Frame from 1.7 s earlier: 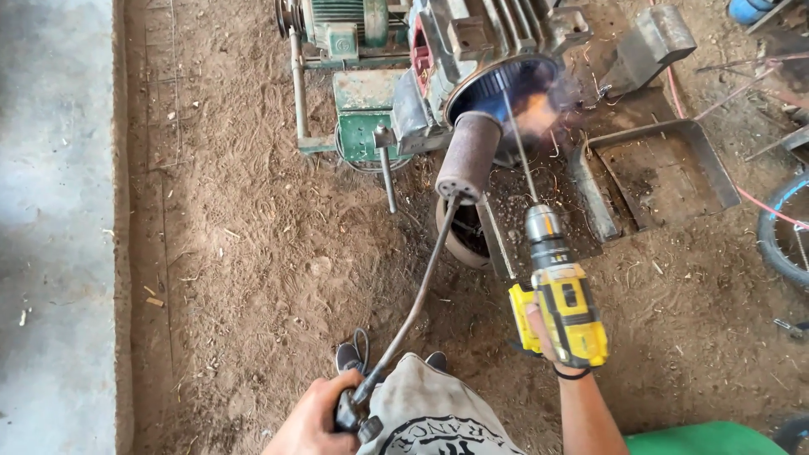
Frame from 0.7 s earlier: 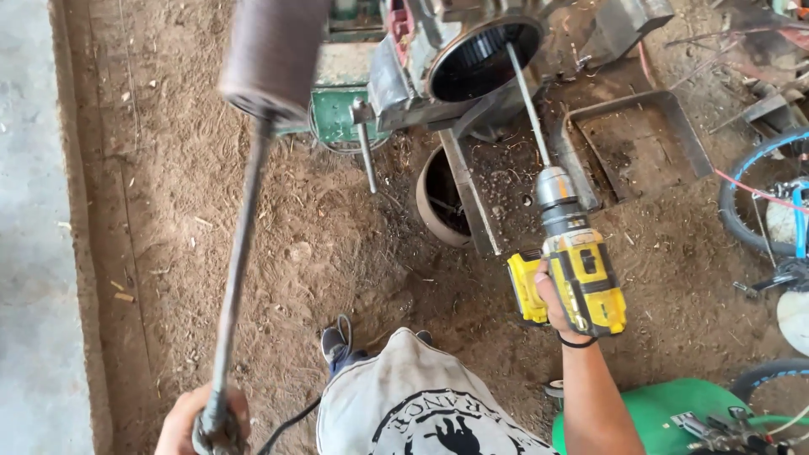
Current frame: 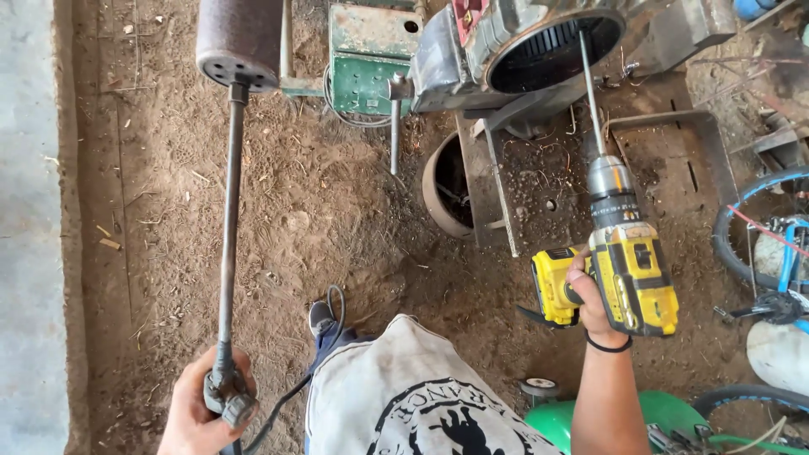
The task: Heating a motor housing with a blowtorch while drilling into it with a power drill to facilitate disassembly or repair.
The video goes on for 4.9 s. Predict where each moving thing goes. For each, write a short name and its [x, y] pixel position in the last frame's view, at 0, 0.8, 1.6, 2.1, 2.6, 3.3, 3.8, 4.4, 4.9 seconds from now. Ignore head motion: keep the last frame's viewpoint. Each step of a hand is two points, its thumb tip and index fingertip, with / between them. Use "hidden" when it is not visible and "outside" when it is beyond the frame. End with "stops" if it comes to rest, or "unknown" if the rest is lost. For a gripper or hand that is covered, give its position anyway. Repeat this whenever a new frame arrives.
gas blowtorch with long metal wand: [231, 209] [279, 218] [326, 217] [340, 221] [356, 222] [401, 234] [432, 254] [447, 254] [438, 237]
yellow cordless drill with long bit: [626, 263] [619, 182] [631, 210] [641, 227] [628, 208] [637, 248] [635, 221] [626, 207] [640, 239]
left hand: [256, 406]/[250, 384] [272, 419]/[277, 387] [292, 421]/[288, 399] [300, 417]/[294, 399] [303, 429]/[302, 402] [312, 436]/[318, 412] [332, 440]/[334, 422] [348, 416]/[355, 395] [343, 411]/[349, 393]
right hand: [573, 267]/[583, 263] [563, 196]/[574, 177] [575, 227]/[580, 207] [589, 241]/[590, 224] [571, 224]/[578, 206] [575, 260]/[582, 239] [577, 236]/[586, 218] [569, 226]/[578, 205] [586, 254]/[591, 237]

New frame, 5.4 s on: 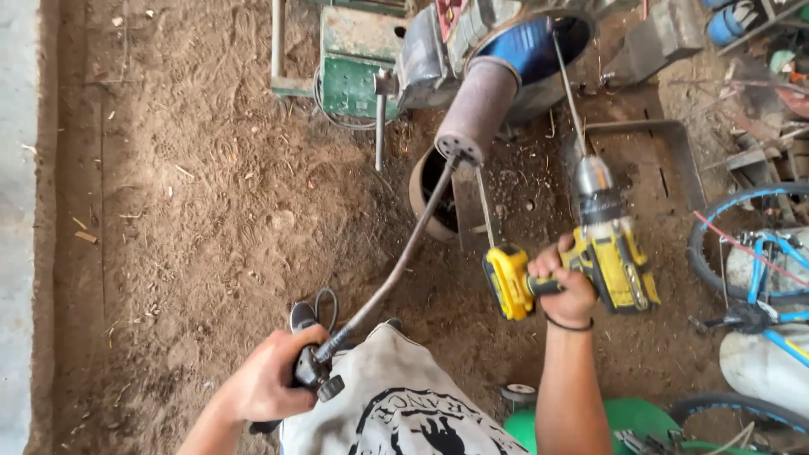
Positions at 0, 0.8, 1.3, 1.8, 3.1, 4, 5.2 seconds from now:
yellow cordless drill with long bit: [607, 258] [587, 219] [585, 202] [585, 188] [581, 182] [579, 274] [588, 225]
left hand: [316, 393]/[321, 371] [320, 382]/[331, 363] [321, 389]/[330, 367] [309, 415]/[317, 393] [320, 396]/[326, 376] [319, 389]/[324, 368] [328, 381]/[340, 364]
right hand: [556, 268]/[561, 254] [534, 233]/[543, 212] [538, 214]/[545, 193] [534, 200]/[536, 205] [526, 193]/[537, 177] [528, 275]/[538, 256] [536, 237]/[542, 222]

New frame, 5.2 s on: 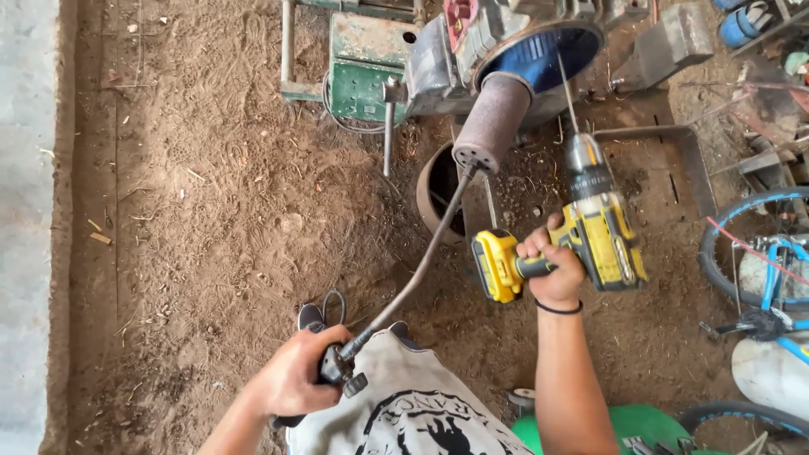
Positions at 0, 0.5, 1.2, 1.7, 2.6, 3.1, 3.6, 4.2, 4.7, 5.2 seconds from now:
gas blowtorch with long metal wand: [436, 238] [431, 224] [449, 244] [449, 235] [396, 243] [170, 221] [179, 214] [223, 200] [224, 203] [251, 200]
yellow cordless drill with long bit: [598, 235] [595, 232] [587, 218] [582, 207] [585, 224] [583, 217] [587, 220] [599, 264] [604, 261] [592, 244]
left hand: [338, 388]/[350, 371] [335, 389]/[343, 368] [345, 395]/[353, 372] [341, 391]/[354, 368] [302, 432]/[303, 407] [252, 344]/[228, 333] [244, 336]/[224, 326] [264, 334]/[248, 321] [266, 334]/[253, 314] [276, 340]/[267, 319]
right hand: [545, 246]/[552, 231] [542, 243]/[549, 224] [537, 229]/[544, 213] [527, 215]/[538, 202] [534, 233]/[542, 216] [531, 227]/[539, 210] [540, 232]/[545, 213] [548, 275]/[554, 259] [557, 274]/[561, 253] [541, 257]/[548, 234]

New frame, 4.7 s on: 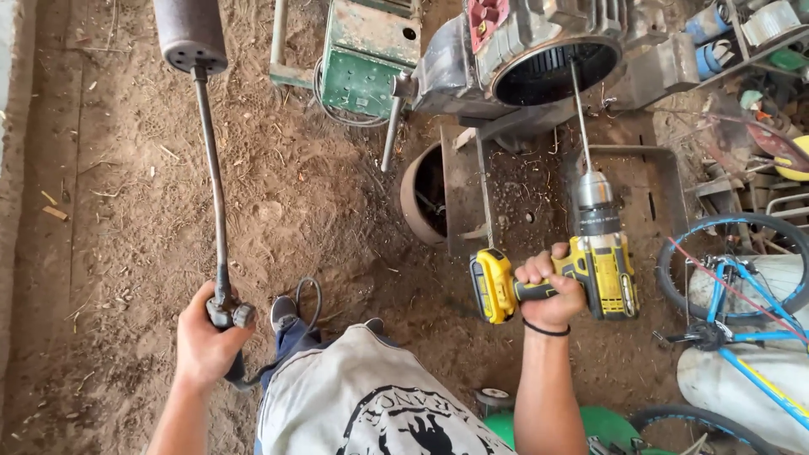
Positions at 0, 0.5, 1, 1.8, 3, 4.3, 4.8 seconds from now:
gas blowtorch with long metal wand: [216, 183] [245, 182] [234, 186] [227, 181] [177, 212] [243, 211] [235, 199]
yellow cordless drill with long bit: [599, 269] [588, 252] [597, 222] [606, 262] [602, 255] [599, 218] [611, 250]
left hand: [251, 324]/[238, 302] [262, 331]/[253, 309] [263, 325]/[251, 307] [257, 332]/[241, 320] [235, 344]/[216, 336] [265, 355]/[252, 331] [266, 337]/[251, 318]
right hand: [553, 278]/[558, 259] [539, 261]/[547, 240] [551, 234]/[559, 211] [557, 271]/[563, 252] [555, 256]/[557, 257] [545, 228]/[539, 233] [561, 265]/[569, 239]

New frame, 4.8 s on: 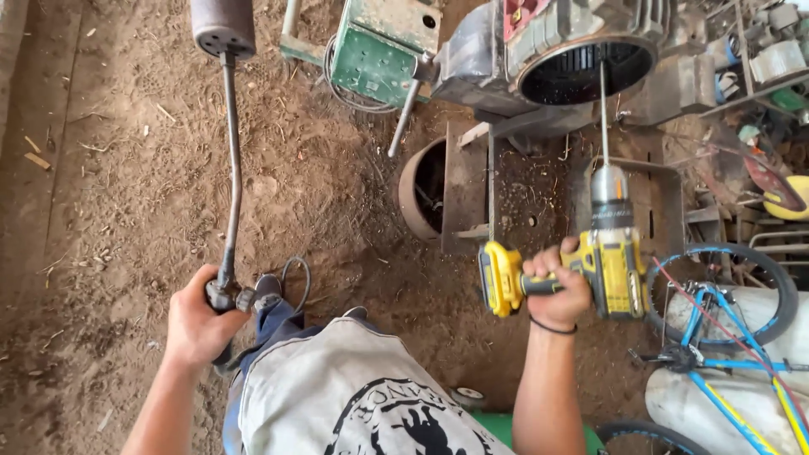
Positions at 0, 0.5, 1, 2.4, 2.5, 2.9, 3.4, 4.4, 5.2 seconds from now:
gas blowtorch with long metal wand: [235, 164] [262, 164] [212, 164] [150, 143] [156, 136] [179, 133] [194, 123] [165, 136] [188, 148]
yellow cordless drill with long bit: [611, 264] [615, 229] [602, 232] [598, 222] [600, 255] [604, 265] [605, 263] [586, 255] [565, 339]
left hand: [251, 312]/[237, 290] [260, 311]/[251, 281] [232, 294]/[216, 278] [224, 278]/[198, 270] [225, 276]/[198, 266] [229, 280]/[205, 258] [241, 269]/[218, 256] [216, 283]/[192, 272] [217, 293]/[198, 278]
right hand: [559, 274]/[570, 249] [567, 239]/[575, 213] [549, 238]/[557, 221] [545, 231]/[554, 216] [544, 260]/[555, 246] [556, 269]/[561, 258] [562, 269]/[562, 256] [544, 245]/[539, 254] [509, 328]/[519, 313]

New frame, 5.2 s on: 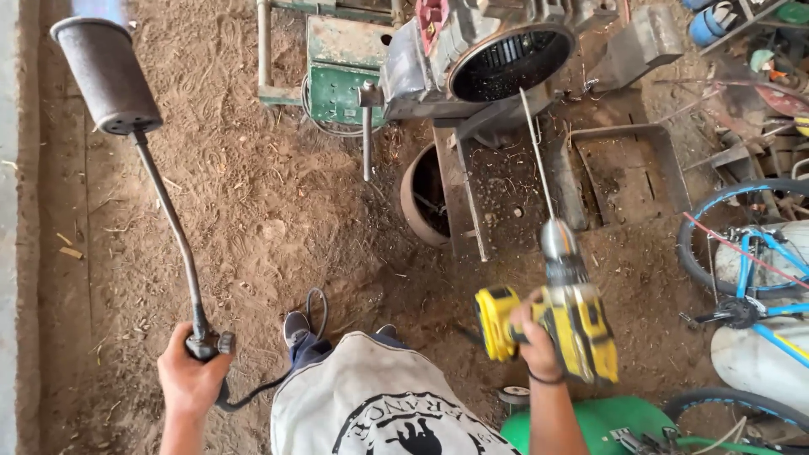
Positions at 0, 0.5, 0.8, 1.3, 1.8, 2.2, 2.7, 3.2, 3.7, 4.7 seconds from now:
gas blowtorch with long metal wand: [174, 221] [192, 211] [189, 229] [188, 226] [190, 223] [197, 222] [217, 220] [243, 222] [236, 224] [240, 208]
yellow cordless drill with long bit: [573, 322] [585, 286] [588, 302] [586, 288] [580, 193] [592, 204] [600, 220] [590, 206] [590, 210] [584, 181]
left hand: [229, 347]/[209, 337] [233, 343]/[216, 331] [233, 350]/[215, 345] [236, 348]/[216, 341] [241, 349]/[223, 338] [251, 346]/[235, 334] [263, 346]/[250, 330] [276, 345]/[261, 329] [270, 343]/[256, 326] [268, 337]/[258, 314]
right hand: [515, 322]/[521, 305] [532, 289]/[539, 259] [537, 300]/[543, 272] [535, 289]/[542, 264] [526, 213]/[536, 201] [541, 227]/[545, 206] [560, 243]/[559, 218] [548, 233]/[548, 208] [548, 230]/[548, 204] [538, 210]/[541, 183]

